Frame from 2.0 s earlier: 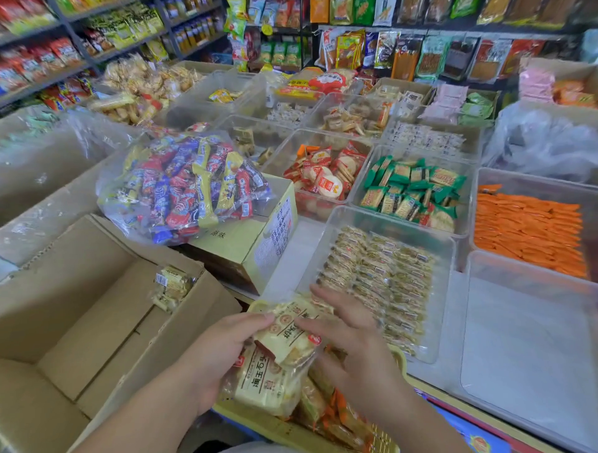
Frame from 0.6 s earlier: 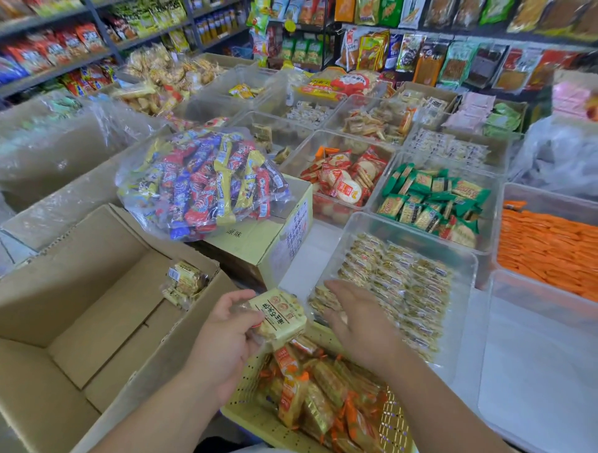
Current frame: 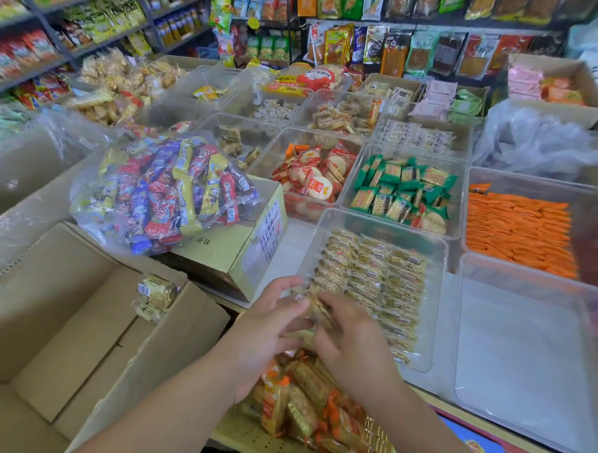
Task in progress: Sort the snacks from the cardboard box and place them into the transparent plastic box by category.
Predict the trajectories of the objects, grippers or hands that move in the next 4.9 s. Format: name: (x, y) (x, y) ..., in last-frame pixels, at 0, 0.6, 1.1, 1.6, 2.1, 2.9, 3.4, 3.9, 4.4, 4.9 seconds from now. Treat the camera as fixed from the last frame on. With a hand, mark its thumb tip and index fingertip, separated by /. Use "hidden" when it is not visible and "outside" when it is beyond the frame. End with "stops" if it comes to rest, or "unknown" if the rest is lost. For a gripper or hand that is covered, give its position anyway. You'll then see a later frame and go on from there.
cream wrapped cracker packet: (316, 311) (305, 297) (302, 305) hidden hidden hidden hidden hidden hidden hidden
cream cracker packet with brown patch: hidden hidden hidden (177, 313) (177, 313) (172, 311) (90, 271) (250, 336) (317, 352) (319, 343)
cream wrapped cracker packet: hidden hidden hidden hidden hidden hidden (118, 277) (229, 313) (245, 317) (263, 328)
cream wrapped cracker packet: hidden hidden hidden hidden hidden hidden hidden hidden (232, 387) (253, 403)
left hand: (309, 302)/(313, 282) (306, 315)/(289, 272) (302, 308)/(285, 267) (136, 310)/(130, 306) (166, 299)/(165, 315) (176, 321)/(164, 327) (101, 300)/(90, 283) (230, 365)/(216, 312) (252, 319)/(239, 318) (293, 341)/(270, 320)
right hand: (319, 327)/(311, 295) (318, 286)/(320, 295) (312, 291)/(310, 267) (232, 298)/(236, 279) (148, 324)/(160, 304) (144, 322)/(156, 301) (132, 287)/(155, 252) (255, 324)/(252, 313) (333, 359)/(327, 336) (323, 357)/(323, 328)

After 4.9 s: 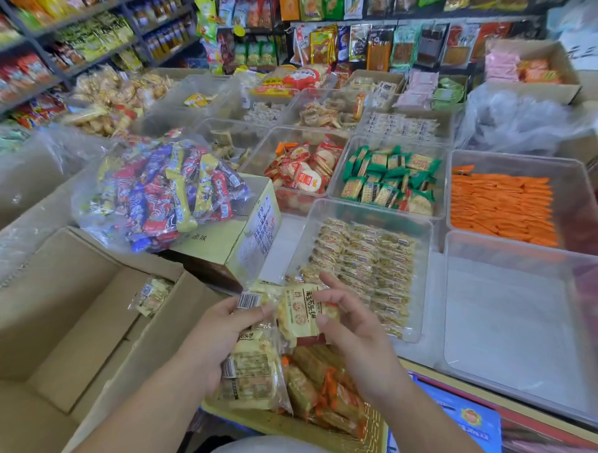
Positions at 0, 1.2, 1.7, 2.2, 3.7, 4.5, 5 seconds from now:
cream cracker packet with brown patch: (306, 312) (310, 268) (300, 269) (300, 269) hidden hidden hidden
cream wrapped cracker packet: (256, 306) (228, 287) (224, 286) (230, 270) (297, 254) (303, 261) (281, 248)
cream wrapped cracker packet: (250, 374) (241, 343) (237, 343) (233, 331) (263, 335) (236, 327) (226, 294)
left hand: (283, 313)/(264, 301) (233, 290)/(232, 289) (231, 290)/(229, 287) (229, 281)/(227, 269) (269, 257)/(275, 260) (211, 281)/(219, 288) (209, 253)/(200, 253)
right hand: (310, 324)/(309, 299) (306, 278)/(311, 259) (306, 266)/(314, 269) (295, 268)/(300, 250) (306, 270)/(292, 244) (306, 256)/(308, 250) (264, 267)/(253, 281)

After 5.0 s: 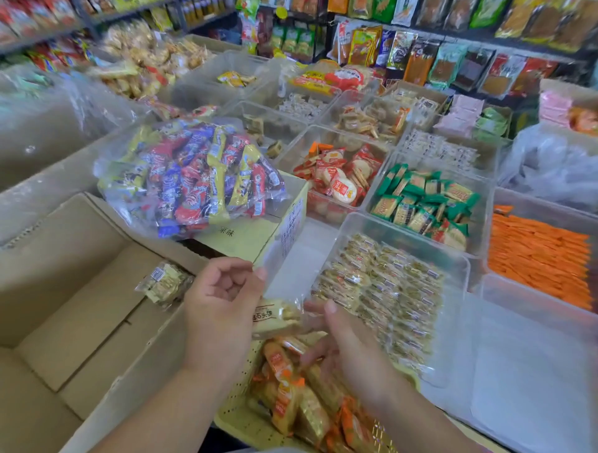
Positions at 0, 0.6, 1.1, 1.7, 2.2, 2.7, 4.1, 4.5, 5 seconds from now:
cream wrapped cracker packet: (276, 318) (340, 329) (357, 318) (392, 252) (341, 268) (348, 260) hidden hidden hidden
cream wrapped cracker packet: (164, 283) (164, 283) (164, 283) (164, 283) (164, 283) (164, 283) (164, 283) (164, 283) (178, 284)
left hand: (262, 268)/(254, 267) (320, 320)/(321, 315) (338, 334)/(326, 325) (336, 300)/(327, 278) (325, 311)/(308, 275) (338, 252)/(319, 240) (268, 278)/(269, 265) (150, 281)/(142, 273) (173, 291)/(158, 272)
right hand: (326, 298)/(301, 304) (360, 334)/(376, 294) (367, 322)/(393, 298) (385, 256)/(391, 254) (340, 262)/(342, 256) (365, 246)/(369, 236) (316, 275)/(344, 252) (173, 306)/(180, 284) (169, 311)/(175, 297)

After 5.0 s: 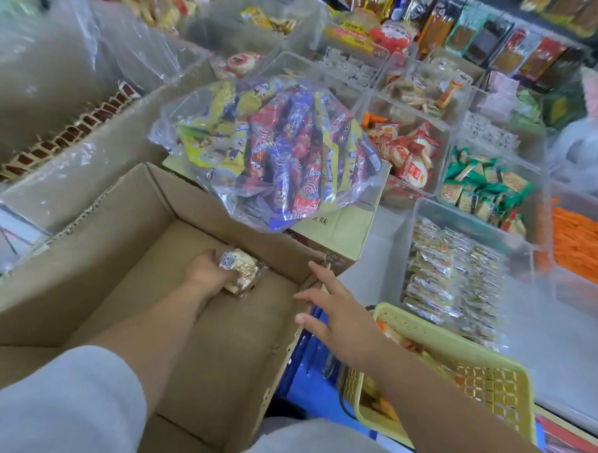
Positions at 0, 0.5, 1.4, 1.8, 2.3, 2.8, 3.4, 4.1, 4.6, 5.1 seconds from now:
cream wrapped cracker packet: (239, 269) (251, 277) (508, 357) (508, 356) (484, 310) (470, 230) (428, 245) (515, 256) hidden hidden
cream wrapped cracker packet: (241, 278) (254, 284) hidden hidden (451, 298) (411, 281) (410, 282) (441, 285) (500, 252) (427, 234)
left hand: (241, 279)/(214, 256) (250, 300)/(241, 274) (520, 433)/(548, 368) (505, 350)/(465, 331) (475, 297)/(446, 285) (406, 273)/(403, 264) (413, 277)/(396, 267) (439, 287)/(440, 283) (453, 293)/(417, 274) (432, 310)/(394, 274)
right hand: (295, 316)/(291, 297) (297, 318)/(292, 293) (526, 351)/(496, 316) (546, 349)/(534, 304) (482, 343)/(490, 301) (473, 239)/(473, 227) (432, 244)/(423, 236) (500, 338)/(494, 282) (520, 270)/(512, 250) (438, 232)/(430, 233)

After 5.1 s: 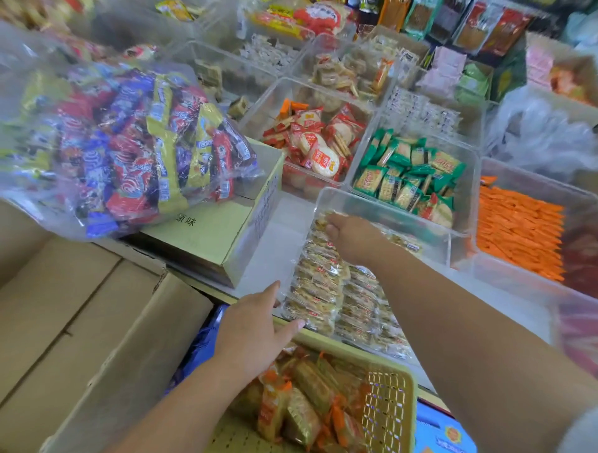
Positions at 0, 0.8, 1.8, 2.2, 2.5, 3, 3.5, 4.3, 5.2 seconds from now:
cream wrapped cracker packet: (325, 227) (337, 236) hidden hidden hidden hidden hidden hidden hidden
orange-ended biscuit packet: hidden hidden hidden hidden (329, 367) (393, 346) (405, 339) stops
bunch of orange-ended biscuit packets: hidden (318, 391) (316, 391) (328, 395) (374, 397) (497, 406) (480, 378) (446, 386) hidden
bunch of orange-ended biscuit packets: hidden (279, 401) (286, 393) (290, 397) (278, 379) (380, 401) (452, 425) (458, 416) (558, 412)
left hand: (305, 315)/(277, 275) (290, 423)/(286, 354) (302, 426)/(295, 368) (298, 436)/(305, 372) (305, 401)/(288, 350) (421, 409)/(372, 381) (478, 429)/(446, 410) (480, 414)/(452, 402) (563, 401)/(550, 399)
right hand: (330, 224)/(329, 225) (318, 413)/(334, 365) (301, 418)/(324, 383) (320, 423)/(340, 385) (353, 431)/(364, 404) (496, 445)/(488, 414) (500, 401)/(486, 364) (466, 391)/(443, 367) (560, 428)/(536, 377)

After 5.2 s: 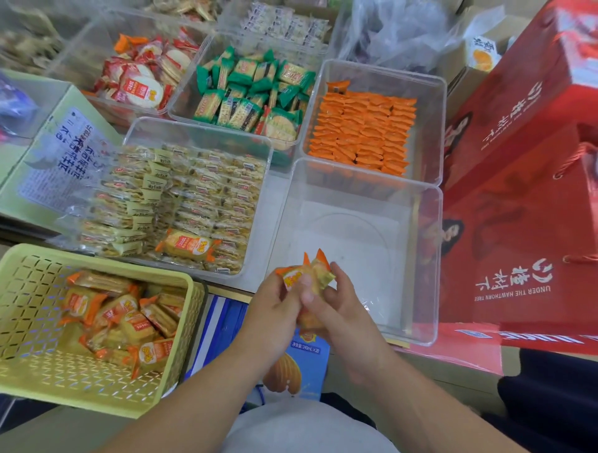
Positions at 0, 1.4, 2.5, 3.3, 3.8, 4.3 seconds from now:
orange-ended biscuit packet: (188, 245) (200, 247) (321, 251) (303, 252) (294, 260) (294, 260)
left hand: (305, 269)/(312, 272) (200, 252)/(200, 233) (298, 300)/(257, 252) (283, 308)/(270, 266) (101, 312)/(94, 271) (96, 324)/(113, 274)
right hand: (296, 293)/(326, 260) (306, 280)/(313, 252) (337, 254)/(332, 246) (302, 274)/(313, 250) (159, 339)/(174, 314) (122, 370)/(151, 343)

